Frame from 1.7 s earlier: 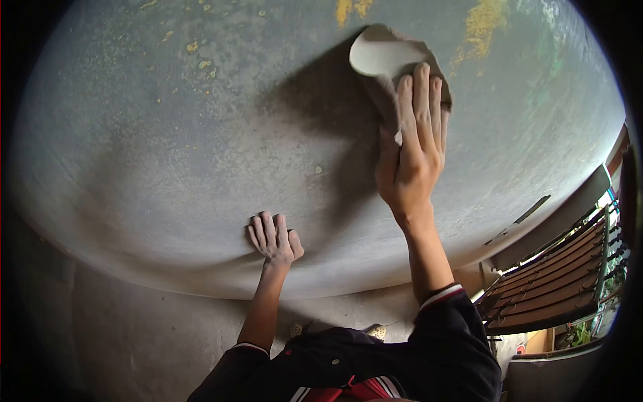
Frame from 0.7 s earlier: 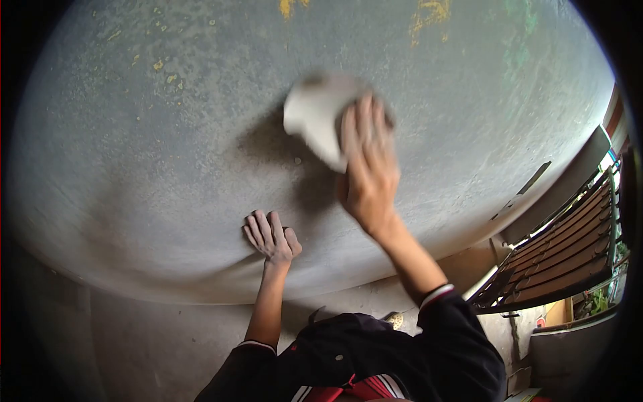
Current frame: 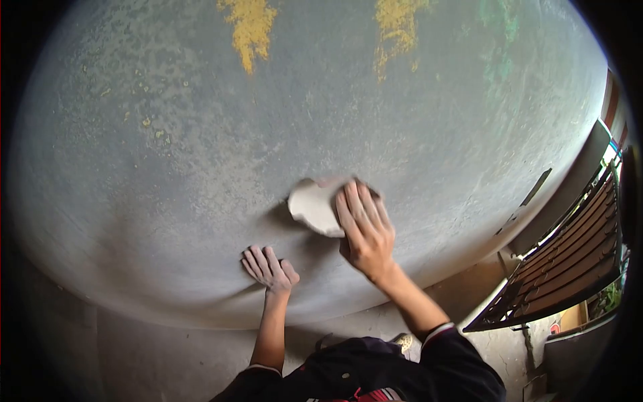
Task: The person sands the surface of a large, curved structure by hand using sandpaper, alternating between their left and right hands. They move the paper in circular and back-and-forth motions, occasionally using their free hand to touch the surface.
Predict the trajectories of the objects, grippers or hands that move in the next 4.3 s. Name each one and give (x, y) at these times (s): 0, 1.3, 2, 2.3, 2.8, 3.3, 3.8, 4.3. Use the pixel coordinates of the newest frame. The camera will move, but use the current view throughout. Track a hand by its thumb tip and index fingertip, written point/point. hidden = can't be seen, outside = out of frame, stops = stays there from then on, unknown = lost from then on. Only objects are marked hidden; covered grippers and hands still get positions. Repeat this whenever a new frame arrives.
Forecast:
sheet of sandpaper: (332, 206) (284, 118) (333, 123) (341, 150) (378, 207) (328, 175) (337, 189) (368, 196)
left hand: (284, 260)/(263, 244) (326, 176)/(332, 131) (363, 169)/(361, 138) (349, 173)/(360, 142) (350, 201)/(363, 177) (325, 193)/(317, 168) (324, 204)/(329, 177) (328, 193)/(341, 155)
right hand: (345, 210)/(338, 188) (434, 281)/(426, 269) (441, 248)/(436, 232) (455, 197)/(455, 172) (444, 202)/(444, 174) (428, 183)/(434, 155) (426, 177)/(423, 154) (430, 176)/(426, 154)

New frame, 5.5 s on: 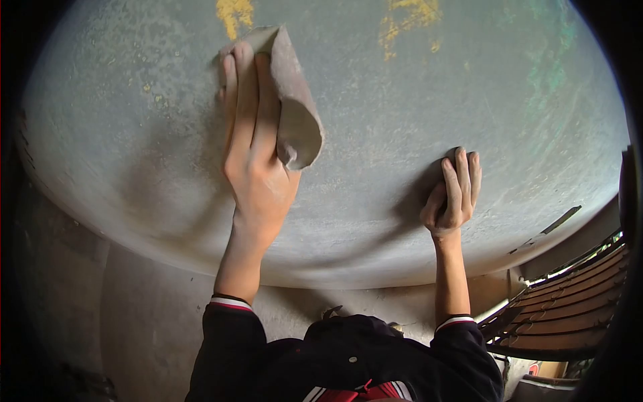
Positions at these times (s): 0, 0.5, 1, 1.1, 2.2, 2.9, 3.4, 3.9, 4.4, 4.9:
sheet of sandpaper: (276, 95) (351, 190) (305, 59) (336, 119) (334, 156) (360, 162) (329, 98) (379, 112) (439, 148) (434, 48)
left hand: (302, 150)/(296, 108) (331, 176)/(336, 146) (311, 129)/(294, 74) (320, 154)/(317, 120) (315, 169)/(315, 136) (332, 154)/(356, 120) (306, 134)/(316, 77) (366, 149)/(398, 101) (394, 143)/(432, 106) (418, 107)/(456, 66)
right hand: (450, 181)/(447, 158) (450, 181)/(446, 158) (448, 180)/(447, 155) (446, 180)/(446, 156) (443, 187)/(442, 167) (447, 189)/(443, 169) (444, 190)/(438, 169) (443, 192)/(440, 170) (439, 193)/(472, 183) (497, 214)/(527, 190)

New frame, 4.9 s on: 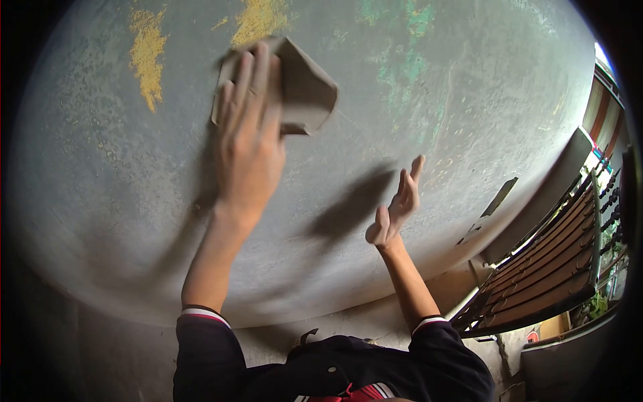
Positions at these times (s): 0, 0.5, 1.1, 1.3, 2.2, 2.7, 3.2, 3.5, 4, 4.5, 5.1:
sheet of sandpaper: (283, 86) (332, 206) (322, 175) (317, 171) (280, 141) (330, 208) (197, 142) (262, 193) (217, 169) (314, 235) (299, 224)
left hand: (282, 134)/(299, 95) (313, 191)/(337, 170) (304, 189)/(324, 164) (293, 178)/(313, 150) (281, 170)/(298, 139) (309, 201)/(329, 184) (219, 170)/(216, 138) (242, 200)/(254, 172) (227, 190)/(228, 162) (309, 250)/(319, 225) (242, 287)/(213, 273)
right hand: (386, 204)/(411, 175) (383, 199)/(398, 169) (382, 202)/(404, 172) (382, 201)/(402, 172) (385, 200)/(400, 172) (386, 201)/(398, 173) (386, 199)/(396, 173) (384, 199)/(394, 173) (383, 197)/(393, 172) (324, 253)/(331, 235) (286, 239)/(308, 202)

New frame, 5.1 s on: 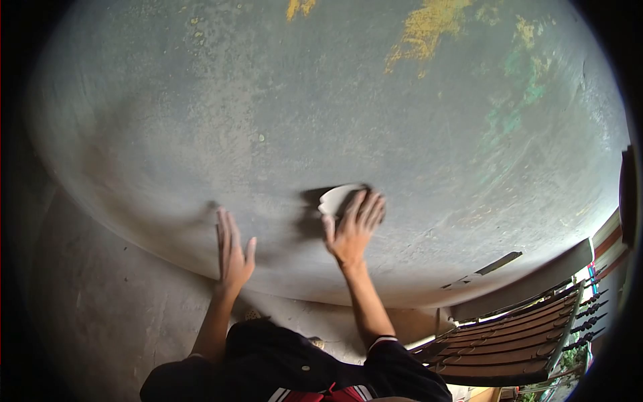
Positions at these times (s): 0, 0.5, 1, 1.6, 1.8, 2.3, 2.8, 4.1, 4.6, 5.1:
sheet of sandpaper: (348, 203) (412, 96) (327, 151) (293, 129) (368, 22) (261, 119) (296, 33) (345, 55) (277, 137) (390, 126)
left hand: (253, 239)/(230, 213) (224, 191)/(205, 158) unknown
right hand: (327, 212)/(367, 187) (345, 134)/(388, 104) (314, 155)/(338, 126) (313, 124)/(326, 88) (321, 70)/(338, 29) (252, 127)/(266, 90) (258, 81)/(283, 38) (310, 104)/(323, 60) (295, 146)/(281, 110) (324, 158)/(342, 143)

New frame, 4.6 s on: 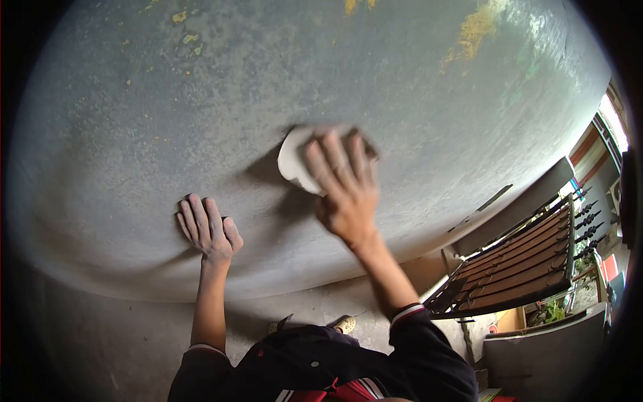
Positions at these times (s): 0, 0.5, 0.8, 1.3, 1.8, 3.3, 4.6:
sheet of sandpaper: (321, 157) (432, 121) (434, 131) (341, 194) (459, 115) (460, 129) (431, 150)
right hand: (340, 161)/(324, 126) (371, 165)/(379, 142) (373, 171)/(387, 142) (345, 207)/(347, 175) (420, 150)/(428, 123) (415, 168)/(436, 139) (432, 166)/(442, 142)

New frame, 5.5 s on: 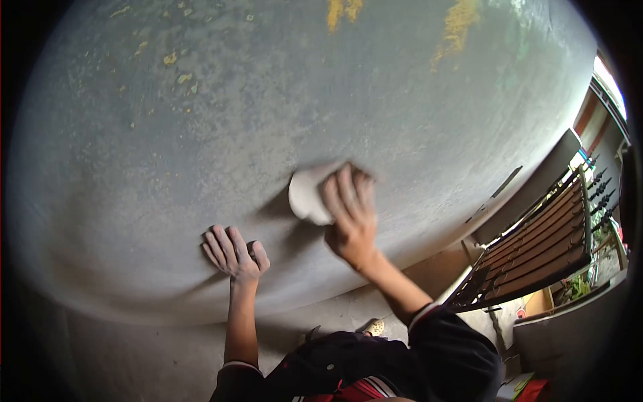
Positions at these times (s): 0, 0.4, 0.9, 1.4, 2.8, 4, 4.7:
sheet of sandpaper: (327, 193) (294, 176) (286, 55) (285, 165) (276, 162) (399, 35) (404, 38)
left hand: (255, 242)/(227, 224) (254, 241)/(228, 223) (253, 243)/(230, 224) (251, 245)/(238, 225) (249, 244)/(239, 225) (253, 244)/(245, 225) (252, 246)/(247, 227)
right hand: (333, 190)/(330, 160) (301, 186)/(290, 147) (285, 140)/(288, 87) (307, 181)/(287, 148) (294, 179)/(286, 144) (368, 103)/(366, 102) (361, 116)/(357, 87)

